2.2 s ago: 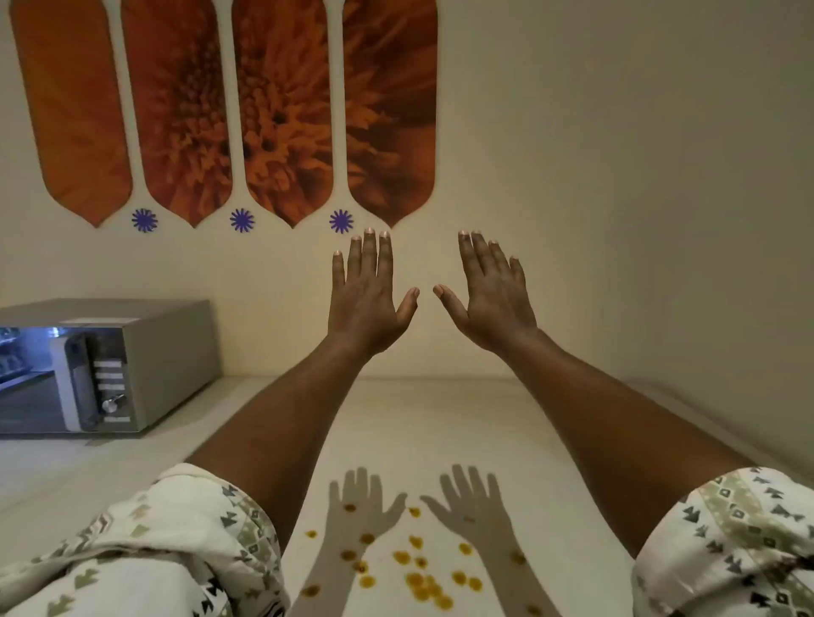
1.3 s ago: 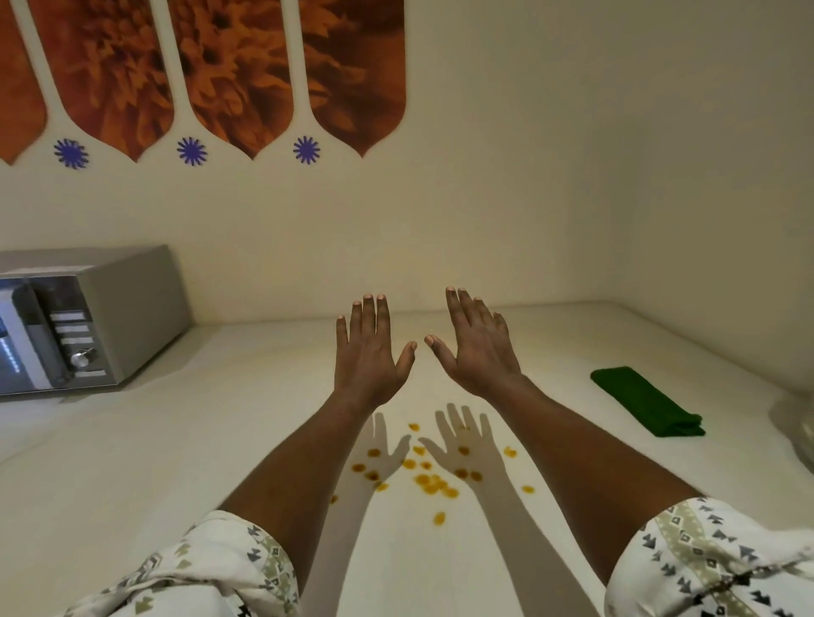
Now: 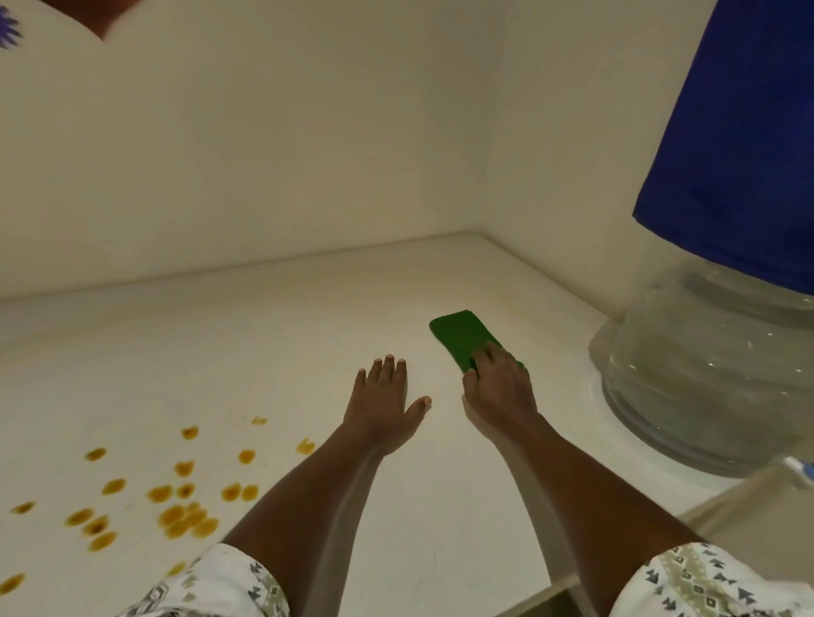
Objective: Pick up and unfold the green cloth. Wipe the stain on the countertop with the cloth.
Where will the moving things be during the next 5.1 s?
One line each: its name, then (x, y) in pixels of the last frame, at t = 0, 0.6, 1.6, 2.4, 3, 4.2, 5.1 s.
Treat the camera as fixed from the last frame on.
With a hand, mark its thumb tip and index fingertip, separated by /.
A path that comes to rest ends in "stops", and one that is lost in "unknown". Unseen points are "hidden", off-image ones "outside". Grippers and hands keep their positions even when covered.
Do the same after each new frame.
green cloth: (473, 346) (455, 347) (363, 350) (377, 421) (292, 536) outside (293, 608)
left hand: (425, 395)/(399, 359) (460, 368)/(429, 353) (325, 326)/(330, 321) (260, 461)/(254, 454) outside outside outside
right hand: (472, 373)/(476, 360) (464, 327)/(453, 324) (363, 277)/(364, 287) (312, 420)/(342, 377) (190, 599)/(236, 483) outside/(128, 562) outside/(216, 566)

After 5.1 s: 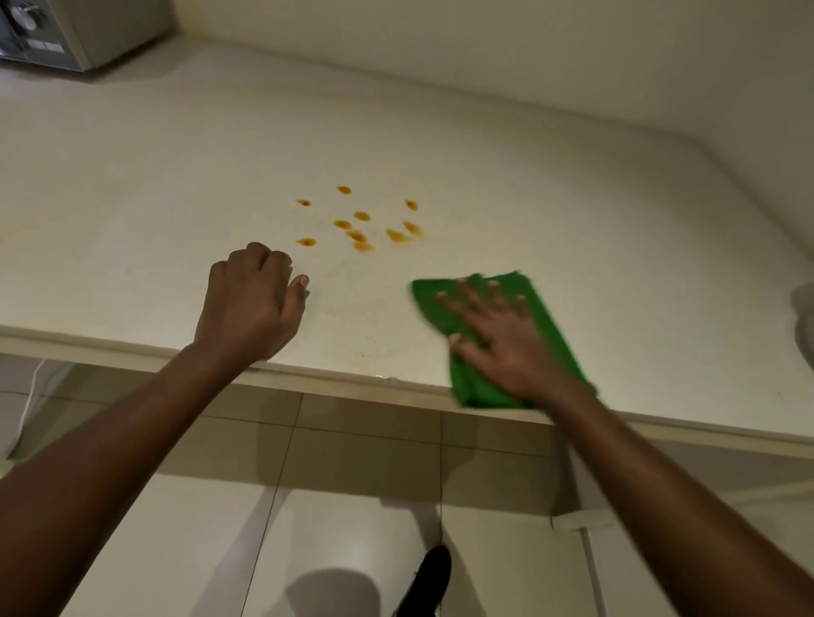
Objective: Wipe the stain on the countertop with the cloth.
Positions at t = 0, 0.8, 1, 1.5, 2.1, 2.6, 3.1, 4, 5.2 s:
green cloth: (499, 338) (563, 261) (519, 215) (462, 265) (438, 301) (410, 285) (456, 262) (415, 337) (443, 253)
left hand: (297, 283)/(281, 276) (293, 282)/(279, 280) (291, 282)/(280, 278) (293, 283)/(279, 278) (294, 282)/(279, 278) (297, 285)/(283, 280) (297, 286)/(285, 281) (288, 289)/(282, 280) (251, 272)/(250, 272)
right hand: (454, 334)/(448, 290) (524, 247)/(529, 226) (478, 201)/(489, 187) (424, 271)/(401, 243) (398, 316)/(372, 280) (363, 284)/(358, 248) (408, 252)/(415, 223) (358, 336)/(358, 291) (398, 245)/(398, 219)

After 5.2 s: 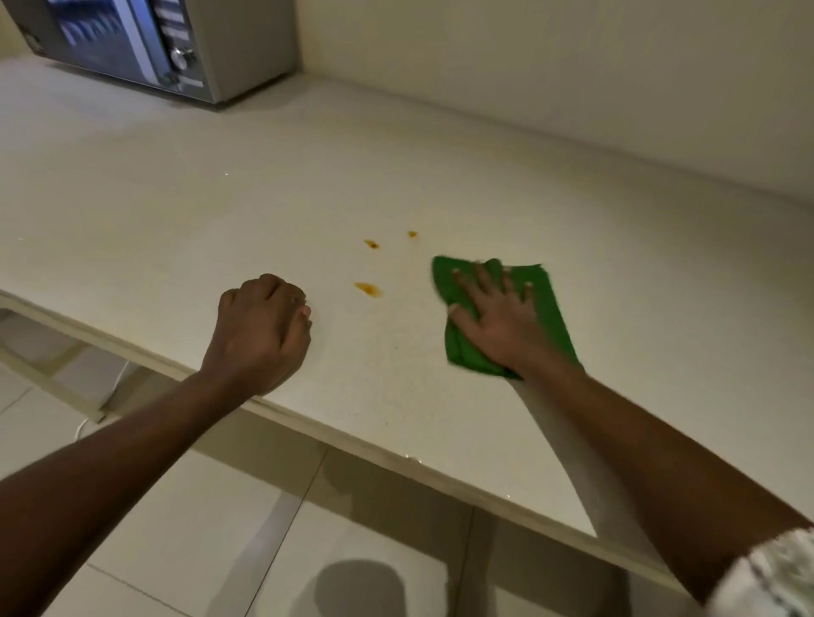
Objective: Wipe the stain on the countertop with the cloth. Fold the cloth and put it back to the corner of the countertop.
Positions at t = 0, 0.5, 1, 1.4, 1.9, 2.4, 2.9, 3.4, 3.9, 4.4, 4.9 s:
green cloth: (504, 318) (450, 221) (420, 338) (418, 245) (551, 313) (353, 239) (518, 325) (616, 450) (391, 382) (369, 384) (358, 409)
left hand: (298, 312)/(300, 309) (293, 313)/(298, 305) (288, 305)/(289, 286) (291, 303)/(292, 286) (295, 308)/(294, 290) (290, 301)/(288, 280) (305, 308)/(295, 285) (308, 316)/(299, 293) (327, 344)/(337, 319) (322, 388)/(336, 318) (292, 440)/(292, 403)
right hand: (455, 303)/(461, 273) (408, 210)/(421, 193) (384, 358)/(357, 314) (371, 236)/(383, 213) (501, 298)/(512, 267) (297, 230)/(325, 207) (463, 309)/(480, 277) (551, 389)/(606, 375) (352, 351)/(403, 304) (352, 395)/(414, 332) (379, 469)/(393, 391)

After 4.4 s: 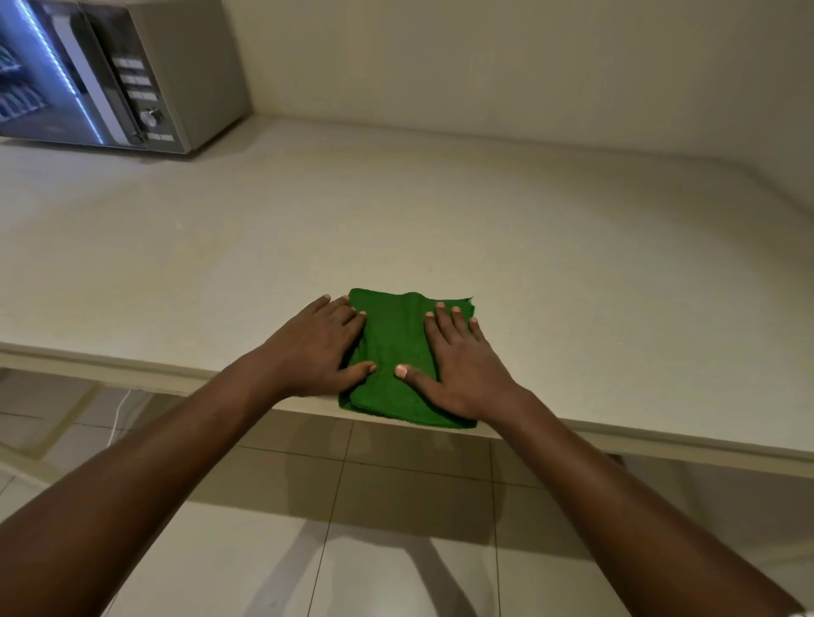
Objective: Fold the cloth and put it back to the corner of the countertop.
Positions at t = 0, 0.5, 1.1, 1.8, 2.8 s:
green cloth: (407, 356) (405, 376) (521, 350) (737, 290) (749, 258)
left hand: (374, 364)/(362, 312) (355, 416)/(349, 383) (452, 346)/(458, 328) (650, 264)/(659, 262) (729, 261)/(715, 236)
right hand: (399, 364)/(431, 309) (434, 420)/(428, 356) (582, 351)/(574, 338) (809, 279)/(802, 263) (745, 282)/(744, 282)

